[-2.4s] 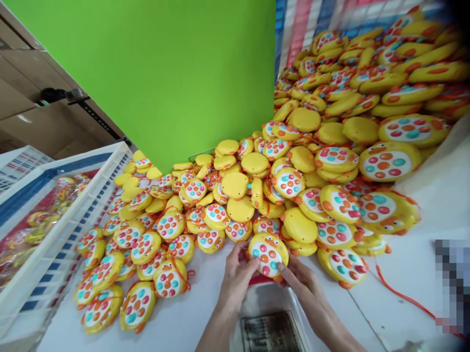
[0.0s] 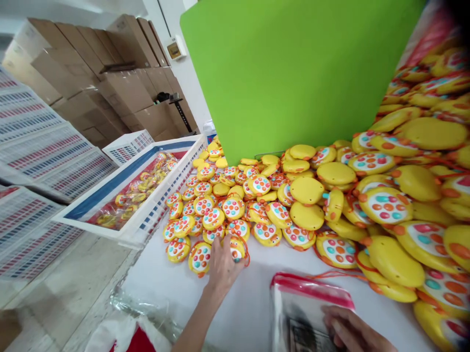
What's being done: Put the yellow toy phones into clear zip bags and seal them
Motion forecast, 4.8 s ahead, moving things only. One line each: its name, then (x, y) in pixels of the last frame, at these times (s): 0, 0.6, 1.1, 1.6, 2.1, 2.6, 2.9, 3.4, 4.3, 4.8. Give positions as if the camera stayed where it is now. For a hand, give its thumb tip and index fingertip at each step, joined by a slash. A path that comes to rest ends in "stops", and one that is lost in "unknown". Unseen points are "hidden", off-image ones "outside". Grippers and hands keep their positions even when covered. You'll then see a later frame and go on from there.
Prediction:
yellow duck toy phone: (236, 250) (309, 317) (331, 323) (359, 325) (357, 331) (333, 303) (333, 323) (337, 320) outside outside
left hand: (240, 256)/(231, 234) (307, 294)/(298, 283) (292, 309)/(294, 310) (317, 325)/(323, 316) (312, 328)/(314, 304) (321, 342)/(331, 340) (305, 339)/(314, 343) (299, 303)/(303, 321) (291, 305)/(295, 310) (290, 315)/(298, 319)

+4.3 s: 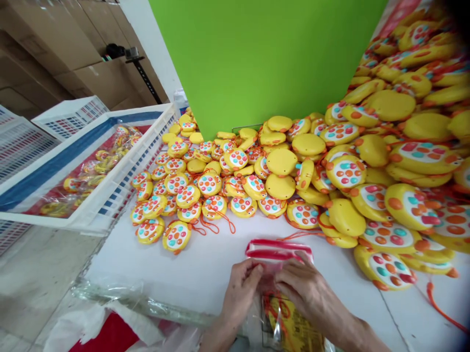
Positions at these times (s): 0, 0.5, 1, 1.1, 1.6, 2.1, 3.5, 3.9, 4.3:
yellow duck toy phone: (286, 319) (286, 319) (289, 312) (287, 311) (282, 317) (286, 312) (289, 311) (288, 309) (288, 308)
pink adhesive backing strip: hidden hidden hidden hidden hidden (345, 279) (394, 295) stops
left hand: (262, 266)/(265, 269) (261, 275)/(268, 277) (261, 273)/(268, 281) (258, 272)/(262, 279) (263, 271)/(272, 270) (257, 268)/(255, 269) (263, 269)/(265, 276) (262, 270)/(263, 273) (256, 268)/(256, 268)
right hand: (276, 282)/(279, 292) (263, 271)/(260, 275) (316, 261)/(314, 265) (346, 268)/(345, 269) (264, 261)/(265, 272) (401, 289)/(394, 293) (317, 280)/(310, 276) (299, 277)/(301, 282) (306, 277)/(309, 282)

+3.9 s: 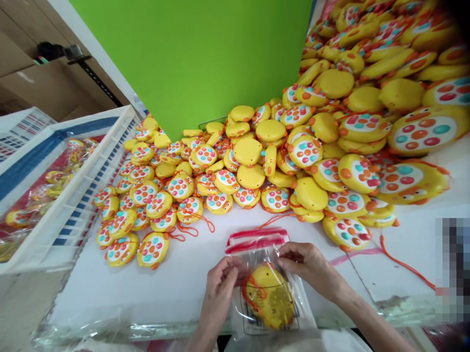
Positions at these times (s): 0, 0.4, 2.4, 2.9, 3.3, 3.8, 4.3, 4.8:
yellow duck toy phone: (226, 180) (226, 180) (223, 194) (260, 266) (274, 291) (276, 305) (258, 286) (248, 266)
left hand: (240, 264)/(244, 266) (235, 263)/(237, 263) (214, 206)/(227, 189) (243, 291)/(250, 274) (263, 293)/(265, 268) (281, 325)/(272, 284) (263, 291)/(256, 273) (264, 268)/(250, 249)
right hand: (277, 261)/(280, 265) (283, 260)/(287, 263) (278, 261)/(271, 271) (283, 261)/(274, 241) (283, 290)/(272, 260) (291, 313)/(279, 289) (321, 280)/(309, 257) outside

